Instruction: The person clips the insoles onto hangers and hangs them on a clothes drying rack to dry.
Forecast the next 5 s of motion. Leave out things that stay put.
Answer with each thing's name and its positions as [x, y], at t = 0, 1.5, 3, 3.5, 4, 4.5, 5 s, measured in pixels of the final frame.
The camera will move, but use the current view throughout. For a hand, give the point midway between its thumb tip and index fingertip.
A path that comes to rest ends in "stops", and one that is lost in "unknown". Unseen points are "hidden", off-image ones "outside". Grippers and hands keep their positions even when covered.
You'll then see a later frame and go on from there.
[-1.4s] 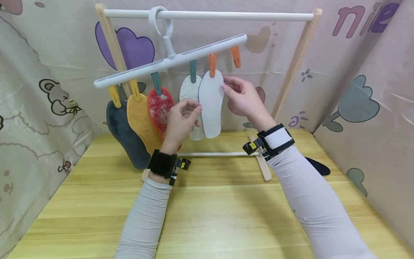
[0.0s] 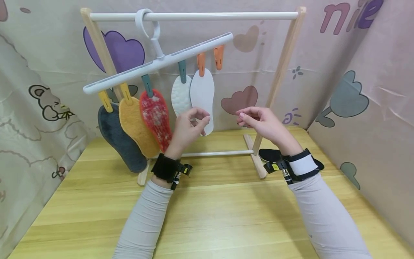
black insole: [279, 158] [279, 158] [294, 156] [292, 156] [292, 157] [291, 159] [288, 162]
left hand: [212, 117] [242, 142] [290, 154] [286, 155] [287, 156] [284, 159] [280, 160]
right hand: [242, 115] [280, 149] [293, 169] [293, 170] [295, 170] [300, 169] [302, 168]

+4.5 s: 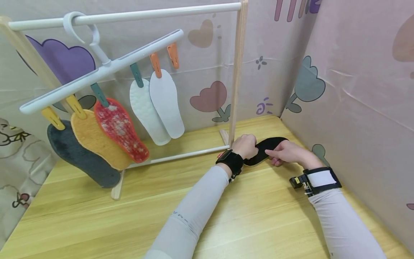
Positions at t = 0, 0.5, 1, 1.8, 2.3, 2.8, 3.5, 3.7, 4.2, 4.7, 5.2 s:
black insole: [264, 150] [261, 153] [261, 154] [260, 150] [255, 145] [248, 143] [229, 142] [221, 139] [203, 130] [191, 124] [185, 120]
left hand: [259, 150] [255, 152] [255, 153] [255, 147] [251, 145] [244, 143] [226, 142] [217, 139] [197, 131] [186, 123] [180, 119]
right hand: [274, 159] [276, 158] [275, 157] [274, 152] [269, 149] [262, 148] [245, 148] [236, 145] [220, 127] [206, 98] [187, 61]

